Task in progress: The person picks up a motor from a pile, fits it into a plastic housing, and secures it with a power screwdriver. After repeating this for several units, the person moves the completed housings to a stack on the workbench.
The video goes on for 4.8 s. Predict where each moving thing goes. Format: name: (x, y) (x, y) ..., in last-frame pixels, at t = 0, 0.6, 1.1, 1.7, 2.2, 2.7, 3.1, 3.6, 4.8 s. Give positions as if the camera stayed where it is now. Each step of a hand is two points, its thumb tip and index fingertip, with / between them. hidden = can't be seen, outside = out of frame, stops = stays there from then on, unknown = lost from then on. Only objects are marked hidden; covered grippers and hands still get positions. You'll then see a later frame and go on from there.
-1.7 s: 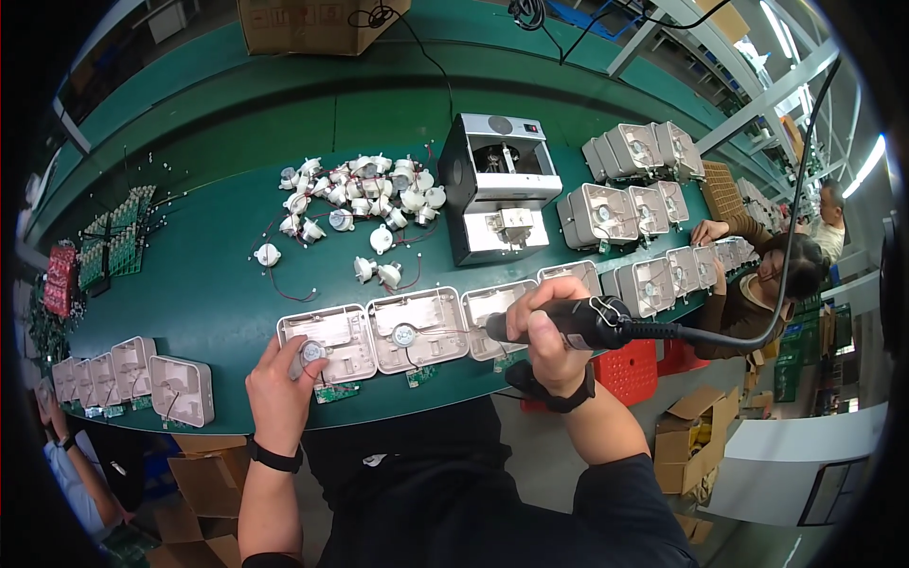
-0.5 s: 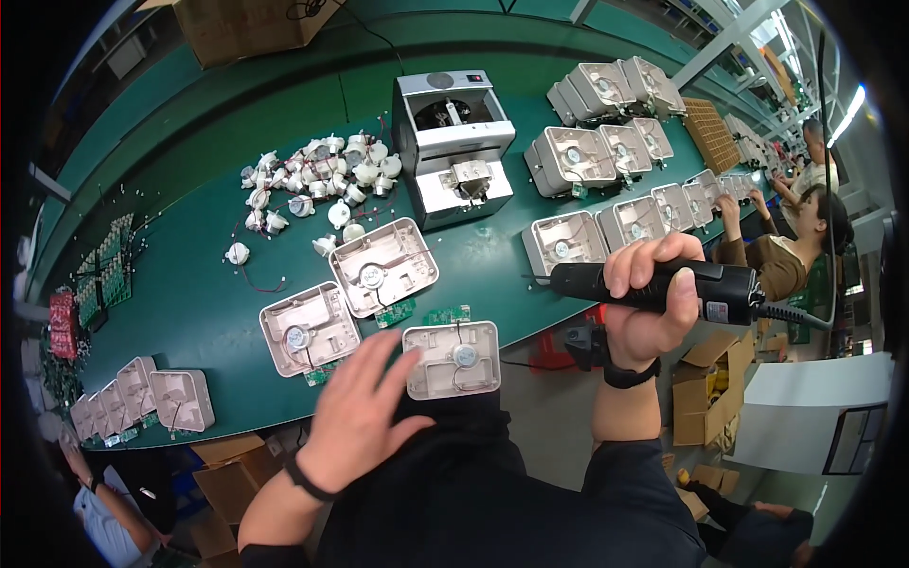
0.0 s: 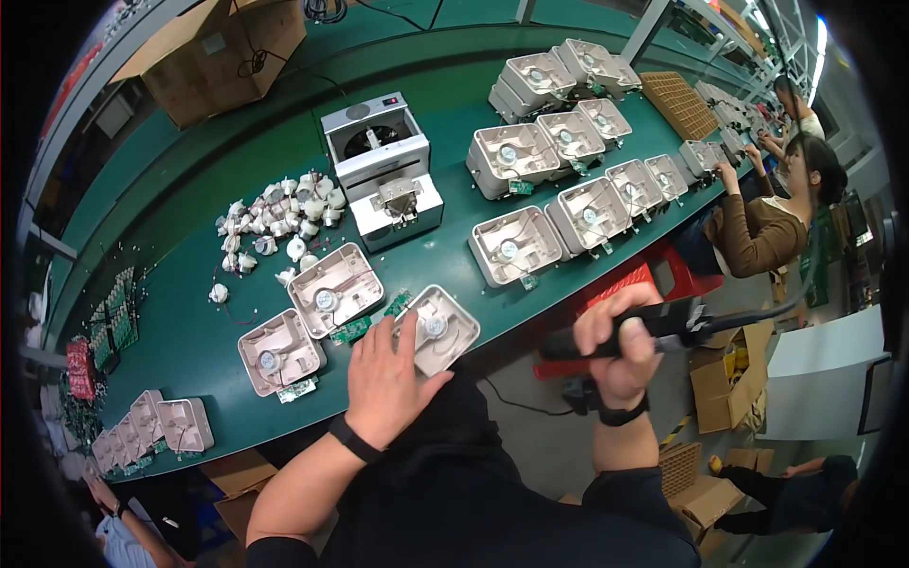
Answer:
black power screwdriver: (629, 332) (576, 271) (623, 311) (481, 140) (449, 225) (380, 294) (377, 300) (377, 305) (427, 129)
white plastic housing with motor: (281, 351) (281, 351) (281, 351) (281, 351) (281, 351) (292, 347) (295, 350) (292, 349) (301, 353)
white plastic housing with motor: (335, 290) (335, 290) (335, 290) (347, 301) (351, 320) stops
white plastic housing with motor: (433, 331) (456, 308) (449, 297) (452, 280) stops
left hand: (437, 375)/(418, 317) (447, 369)/(439, 337) (444, 346)/(438, 334) (375, 337)/(369, 327) (331, 382)/(304, 359) (331, 381)/(325, 360) (323, 387)/(329, 365) (319, 388)/(323, 366) (329, 393)/(333, 374)
right hand: (631, 326)/(618, 308) (555, 259)/(557, 241) (633, 305)/(626, 284) (454, 112)/(455, 110) (446, 201)/(446, 191) (351, 307)/(364, 275) (343, 313)/(354, 287) (335, 324)/(344, 293) (405, 96)/(415, 100)

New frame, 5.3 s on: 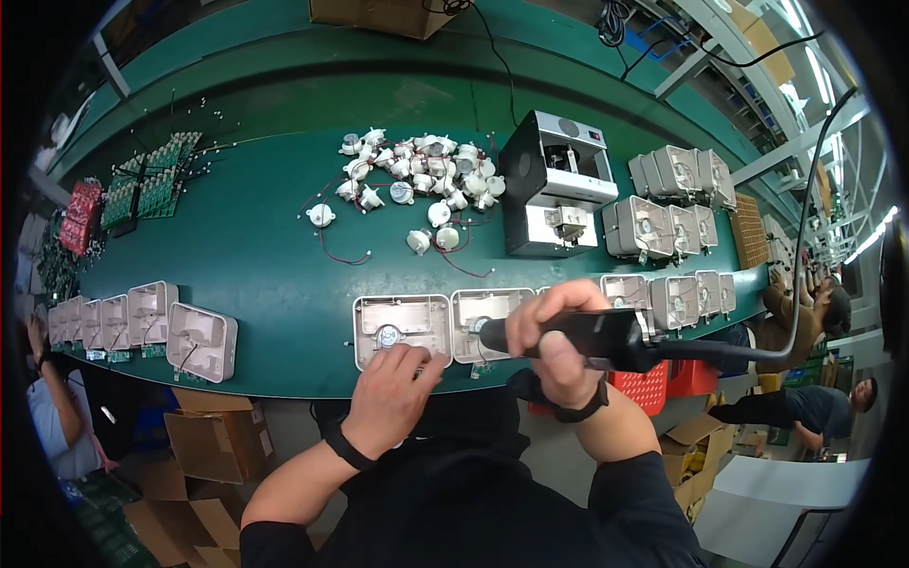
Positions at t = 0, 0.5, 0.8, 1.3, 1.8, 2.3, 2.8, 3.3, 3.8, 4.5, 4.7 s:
black power screwdriver: (571, 338) (541, 332) (566, 317) (650, 211) (487, 323) (462, 336) (446, 330) (593, 320) (683, 210) (658, 310) (561, 356)
left hand: (425, 382)/(441, 356) (447, 373)/(460, 355) (447, 374)/(455, 354) (366, 344)/(334, 294) (387, 345)/(355, 291) (392, 348)/(356, 293) (389, 346)/(357, 294) (357, 365)/(335, 325) (368, 373)/(354, 342) (400, 389)/(388, 360) (405, 388)/(390, 356)
right hand: (550, 342)/(548, 307) (478, 331)/(493, 313) (502, 316)/(515, 296) (636, 175)/(635, 176) (429, 332)/(436, 298) (404, 347)/(416, 318) (386, 340)/(397, 316) (625, 296)/(587, 268) (688, 172)/(677, 177) (719, 288)/(676, 260) (625, 362)/(559, 307)

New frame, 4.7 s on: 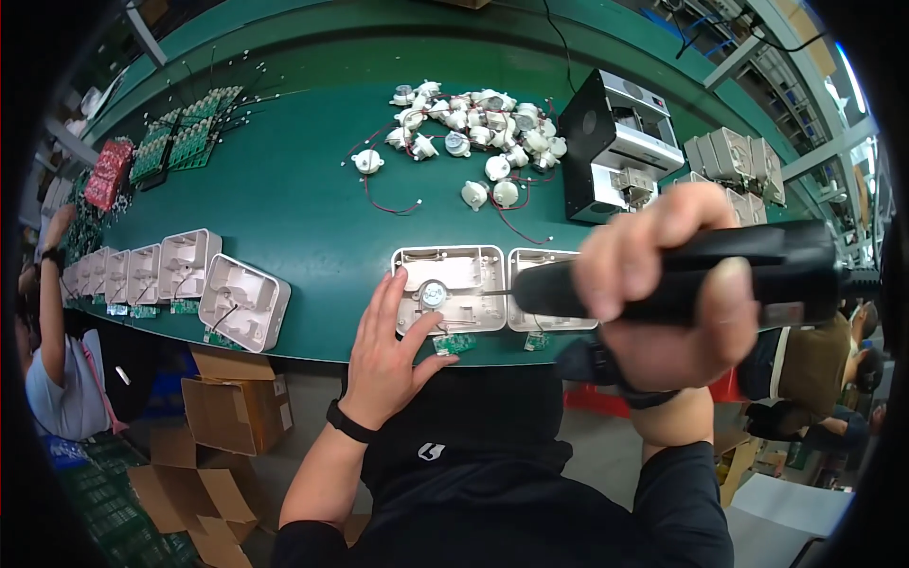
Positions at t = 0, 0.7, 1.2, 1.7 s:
black power screwdriver: (679, 278) (455, 257) (437, 263) (264, 341)
white plastic housing with motor: (449, 290) (432, 288) (532, 289) (532, 289)
left hand: (448, 356)/(436, 317) (455, 355)/(441, 315) (413, 385)/(378, 329) (323, 353)/(316, 343)
right hand: (756, 279)/(671, 222) (377, 286)/(392, 240) (329, 284)/(394, 235) (346, 326)/(354, 280)

